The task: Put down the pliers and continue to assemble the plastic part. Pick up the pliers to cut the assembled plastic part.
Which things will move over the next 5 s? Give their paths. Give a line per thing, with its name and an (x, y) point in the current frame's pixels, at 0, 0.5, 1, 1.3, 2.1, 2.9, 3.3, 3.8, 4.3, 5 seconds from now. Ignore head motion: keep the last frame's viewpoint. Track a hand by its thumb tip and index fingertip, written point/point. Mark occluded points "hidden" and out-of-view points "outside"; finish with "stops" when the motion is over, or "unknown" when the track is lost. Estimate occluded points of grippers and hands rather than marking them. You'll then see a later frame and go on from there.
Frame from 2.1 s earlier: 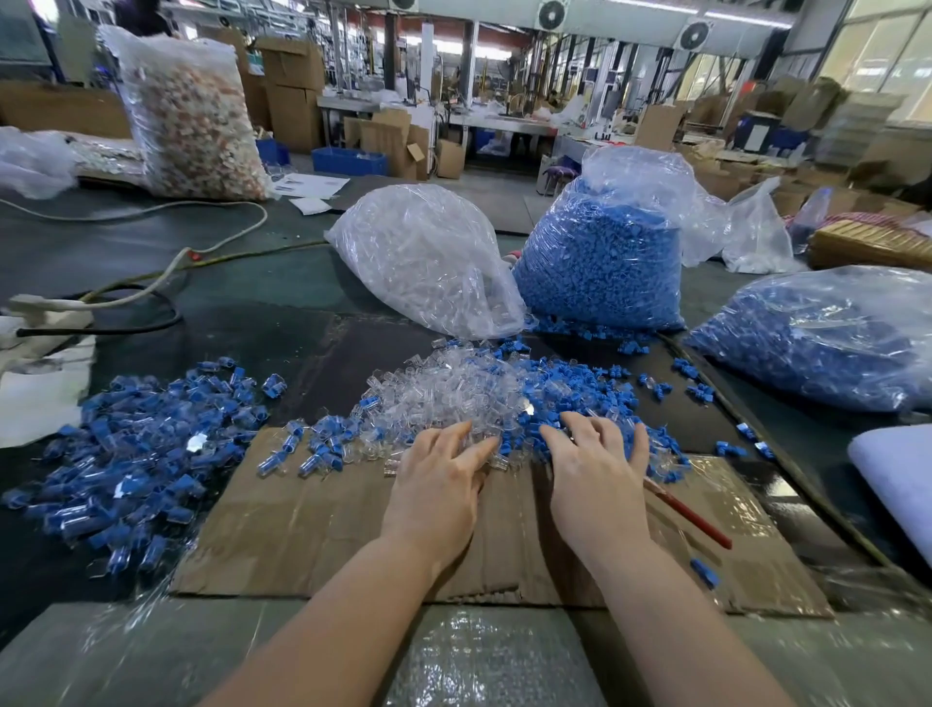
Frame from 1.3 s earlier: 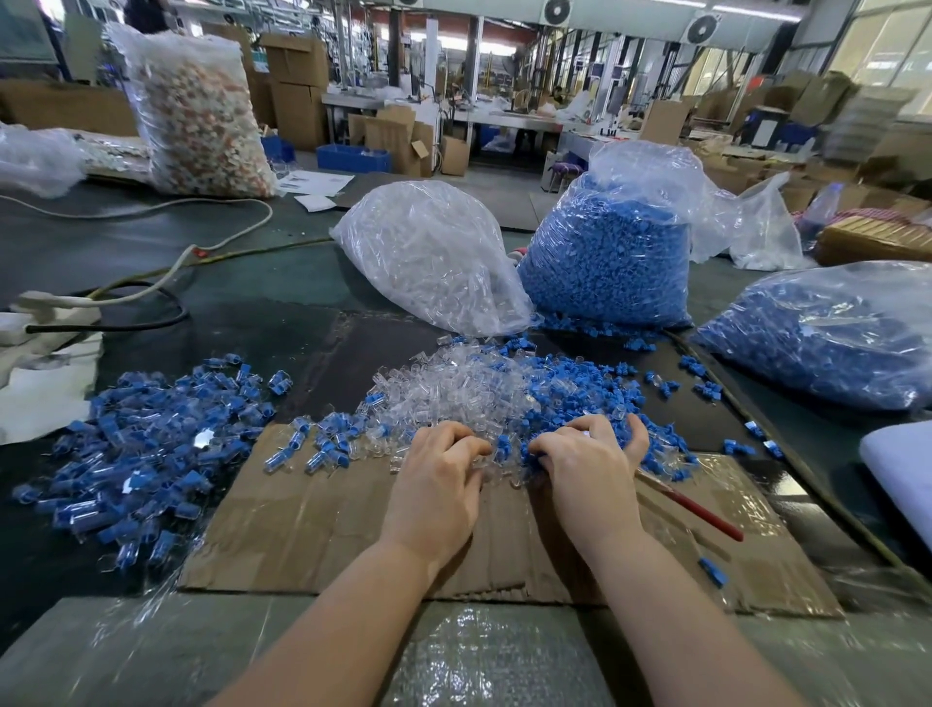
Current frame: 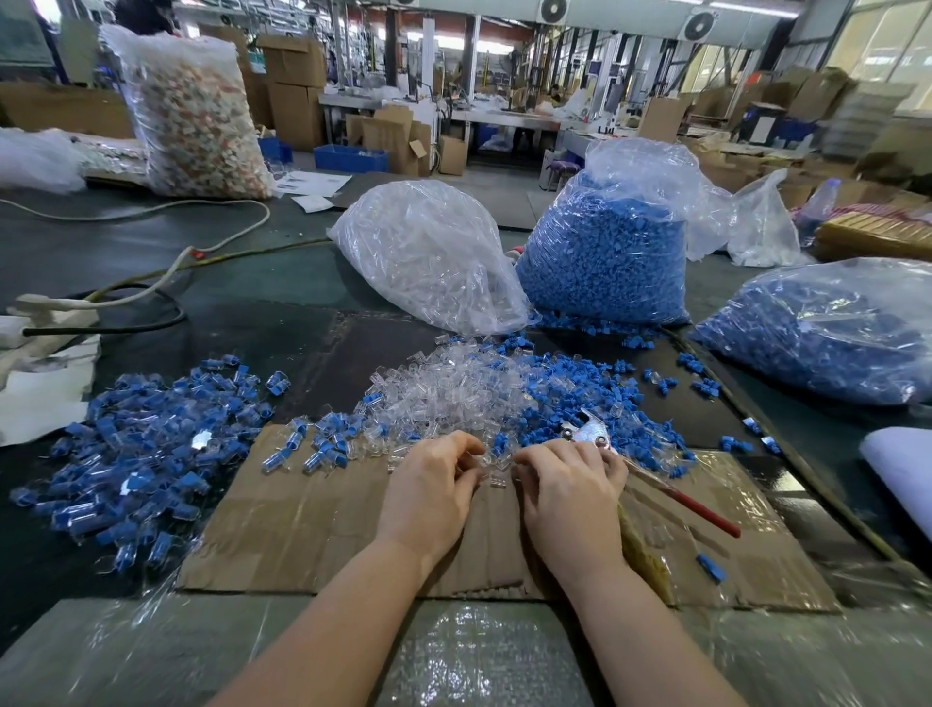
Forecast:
pliers with red and yellow handles: (629, 469) (629, 469) (629, 469) (629, 469) (629, 469) (629, 469) (629, 469) (629, 469) (591, 447) (528, 466)
small blue plastic insert: hidden hidden hidden hidden (495, 477) (491, 473) (492, 475) (490, 471) (486, 452) (473, 427)
small clear plastic cap: hidden hidden hidden (482, 461) (486, 470) (484, 470) (485, 472) (482, 468) (474, 452) (464, 431)
left hand: (481, 462)/(487, 444) (489, 464)/(495, 452) (487, 465)/(488, 460) (483, 460)/(484, 462) (490, 474)/(495, 470) (483, 469)/(492, 466) (489, 473)/(492, 468) (486, 470)/(487, 467) (481, 454)/(478, 449) (468, 429)/(468, 428)
right hand: (531, 478)/(520, 469) (563, 454)/(541, 445) (549, 445)/(541, 452) (537, 461)/(534, 468) (506, 484)/(516, 490) (490, 484)/(495, 467) (495, 487)/(493, 469) (580, 468)/(638, 433) (574, 443)/(591, 460) (532, 508)/(520, 502)

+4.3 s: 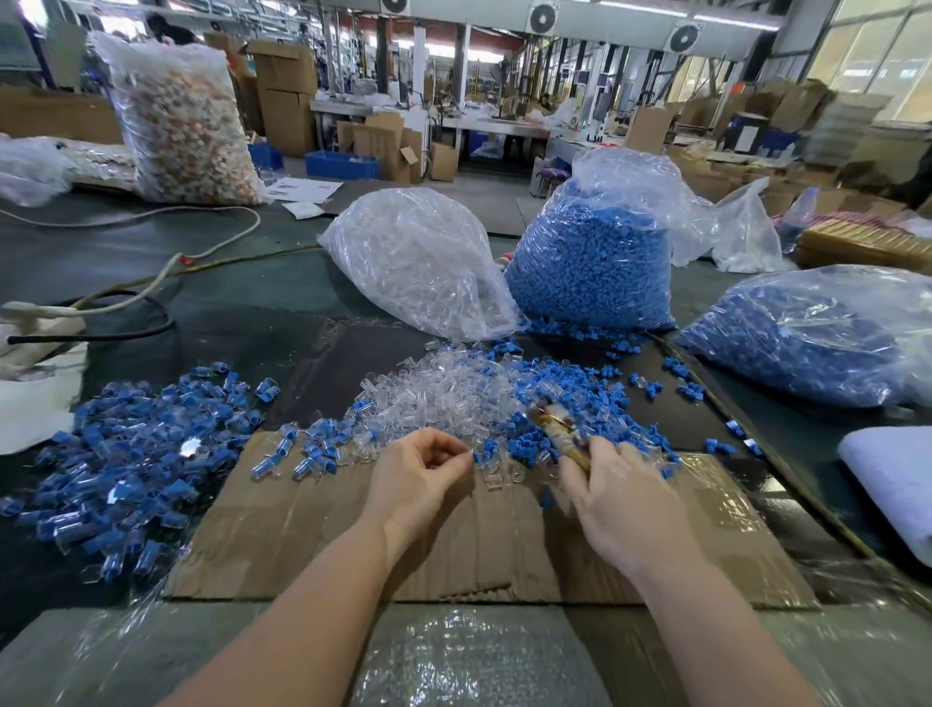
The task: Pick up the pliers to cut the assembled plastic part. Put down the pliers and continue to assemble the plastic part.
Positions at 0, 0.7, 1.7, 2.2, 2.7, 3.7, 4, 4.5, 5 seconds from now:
pliers with red and yellow handles: (572, 449) (511, 468) (552, 455) (589, 462) (605, 470) stops
small blue plastic insert: (475, 456) (462, 431) hidden hidden hidden hidden hidden hidden hidden
small clear plastic cap: (464, 456) (453, 436) hidden hidden hidden hidden hidden hidden hidden
left hand: (471, 458)/(467, 453) (457, 434)/(458, 432) (320, 404)/(323, 399) (421, 438)/(426, 426) (509, 481)/(508, 462) (472, 469)/(485, 464) (481, 469)/(482, 464) (466, 477)/(488, 457) (464, 456)/(472, 456)
right hand: (561, 446)/(578, 463) (519, 511)/(508, 505) (546, 478)/(560, 433) (564, 468)/(613, 426) (536, 470)/(521, 469) (504, 464)/(500, 463) (518, 470)/(499, 446) (502, 469)/(500, 471) (499, 465)/(501, 473)

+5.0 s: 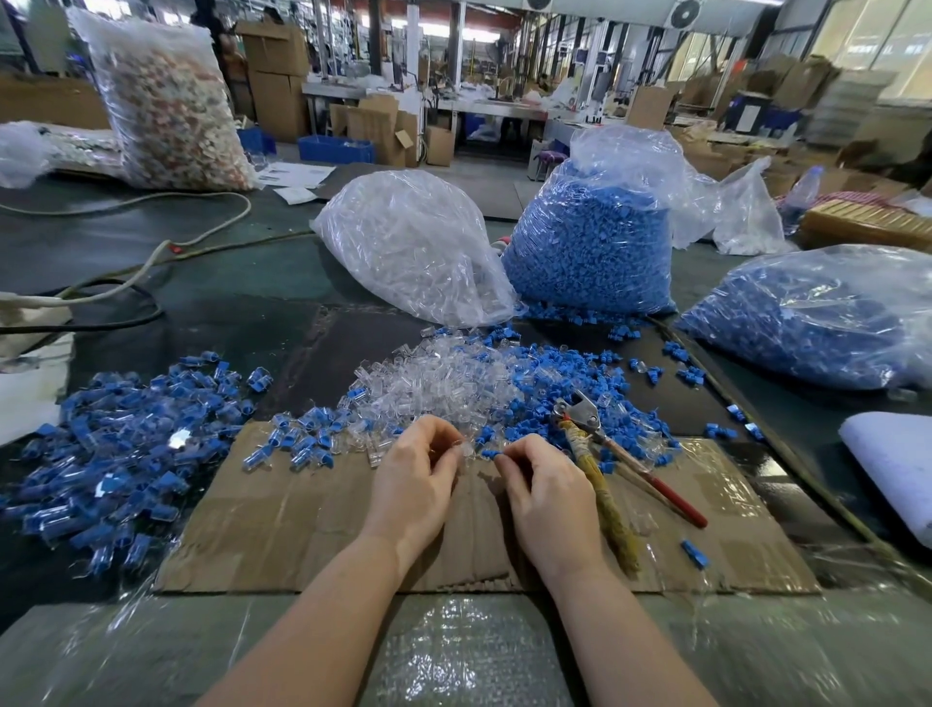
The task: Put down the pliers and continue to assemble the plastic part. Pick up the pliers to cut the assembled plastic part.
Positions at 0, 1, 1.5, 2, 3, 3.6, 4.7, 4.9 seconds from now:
pliers with red and yellow handles: (606, 458) (606, 458) (606, 458) (606, 458) (584, 451) (504, 462) stops
small blue plastic insert: (489, 453) (477, 459) (480, 464) (480, 465) (468, 438) (452, 426) (448, 430) hidden
small clear plastic cap: (465, 448) (469, 456) (473, 460) (472, 459) (461, 437) (444, 429) hidden hidden
left hand: (460, 445)/(469, 445) (470, 463)/(484, 451) (471, 460)/(481, 453) (476, 460)/(480, 451) (461, 438)/(463, 427) (445, 430)/(447, 420) stops
right hand: (496, 454)/(499, 461) (478, 466)/(488, 471) (476, 471)/(472, 456) (475, 470)/(475, 456) (577, 473)/(623, 442) (507, 485)/(520, 499) (514, 485)/(488, 484) (500, 498)/(477, 450)

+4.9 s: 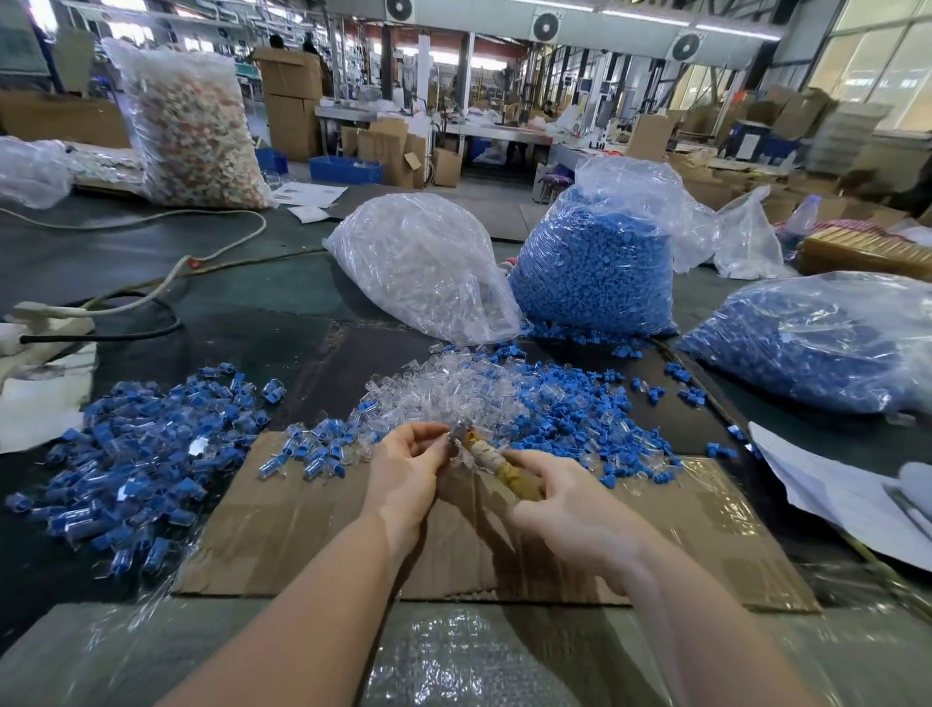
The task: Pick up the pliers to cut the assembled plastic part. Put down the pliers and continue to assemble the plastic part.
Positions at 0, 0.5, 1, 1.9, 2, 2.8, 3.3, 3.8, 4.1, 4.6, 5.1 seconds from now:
pliers with red and yellow handles: (510, 472) (581, 452) (598, 462) (618, 470) stops
small blue plastic insert: hidden hidden hidden hidden hidden hidden hidden (516, 510) (514, 498) (512, 480) (501, 475)
left hand: (447, 440)/(450, 430) (308, 403)/(313, 398) (405, 426)/(412, 418) (488, 470)/(487, 458) (492, 472)/(490, 457) (475, 462)/(477, 454) (490, 485)/(490, 464) (478, 469)/(486, 466) stops
right hand: (506, 509)/(484, 462) (572, 477)/(598, 423) (578, 472)/(624, 433) (527, 457)/(511, 460) (529, 459)/(513, 462) (531, 470)/(527, 455) (530, 476)/(517, 456) (532, 492)/(521, 477) (513, 496)/(512, 499) (510, 498)/(528, 492) (510, 491)/(504, 479)

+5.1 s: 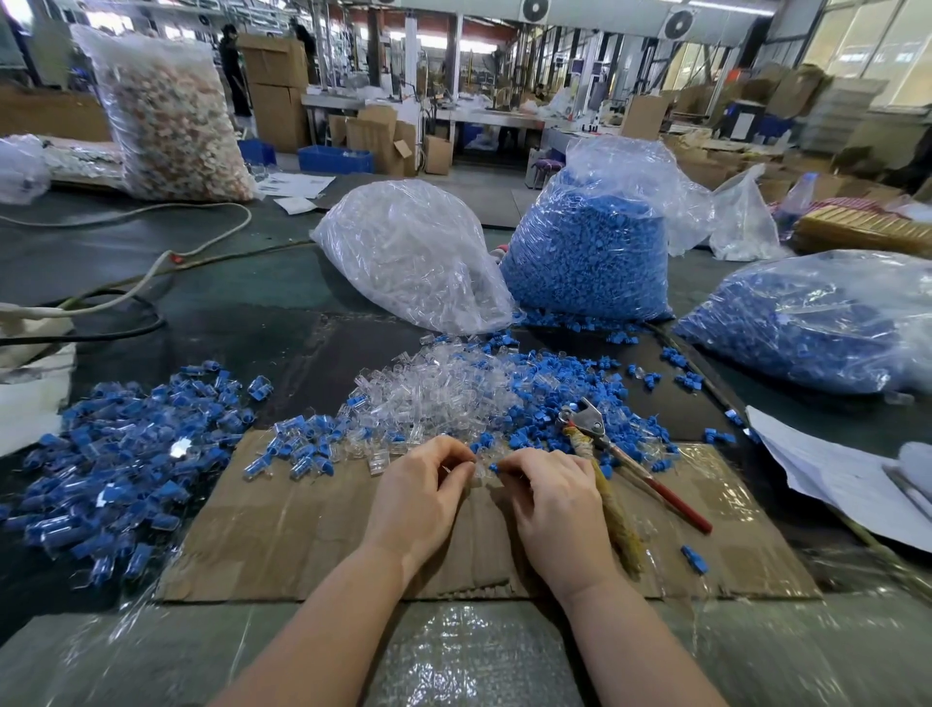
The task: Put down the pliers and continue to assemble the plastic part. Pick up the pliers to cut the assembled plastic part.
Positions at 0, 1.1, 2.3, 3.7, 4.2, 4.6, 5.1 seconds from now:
pliers with red and yellow handles: (612, 465) (612, 465) (612, 465) (515, 428) (500, 466) (493, 469) (514, 444)
small blue plastic insert: (495, 468) (499, 468) (487, 466) (464, 437) (454, 432) (442, 429) (426, 426)
small clear plastic cap: (479, 468) (492, 471) (479, 462) (457, 435) (447, 434) hidden hidden
left hand: (472, 462)/(481, 462) (494, 475)/(506, 466) (479, 460)/(485, 454) (458, 436)/(459, 432) (447, 433)/(449, 427) (443, 435)/(445, 429) (421, 425)/(420, 420)
right hand: (505, 484)/(498, 472) (497, 486)/(503, 478) (524, 465)/(528, 433) (514, 438)/(529, 472) (510, 497)/(501, 498) (506, 496)/(504, 508) (512, 504)/(503, 435)

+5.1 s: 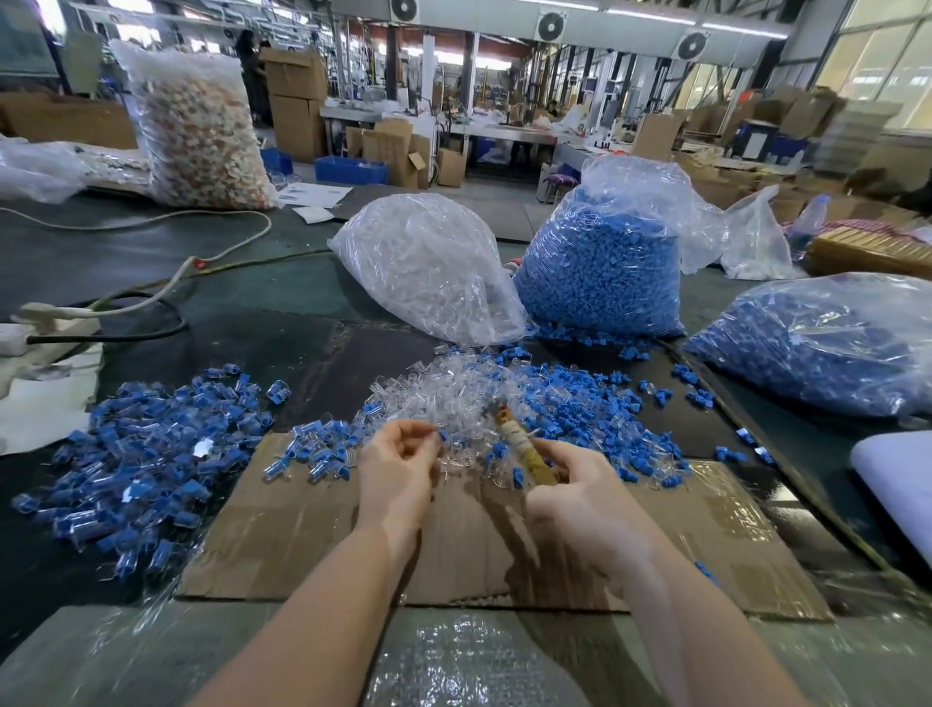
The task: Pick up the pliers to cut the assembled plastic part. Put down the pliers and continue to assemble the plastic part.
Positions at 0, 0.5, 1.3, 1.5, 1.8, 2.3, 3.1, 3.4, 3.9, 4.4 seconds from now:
pliers with red and yellow handles: (529, 455) (592, 458) (613, 473) stops
small blue plastic insert: hidden hidden hidden hidden (519, 476) (517, 475) (506, 471) (501, 473) stops
left hand: (435, 434)/(435, 428) (351, 426)/(347, 408) (497, 472)/(504, 449) (502, 478)/(508, 462) (496, 472)/(506, 459) (488, 470)/(492, 469) (484, 472)/(491, 464) (480, 472)/(485, 464) (489, 483)/(495, 476) (489, 472)/(497, 467)
right hand: (525, 514)/(516, 446) (573, 466)/(608, 445) (517, 470)/(512, 445) (505, 477)/(493, 457) (522, 475)/(514, 451) (521, 473)/(522, 478) (509, 480)/(516, 489) (512, 481)/(519, 496) (506, 487)/(515, 499) (496, 496)/(492, 465)

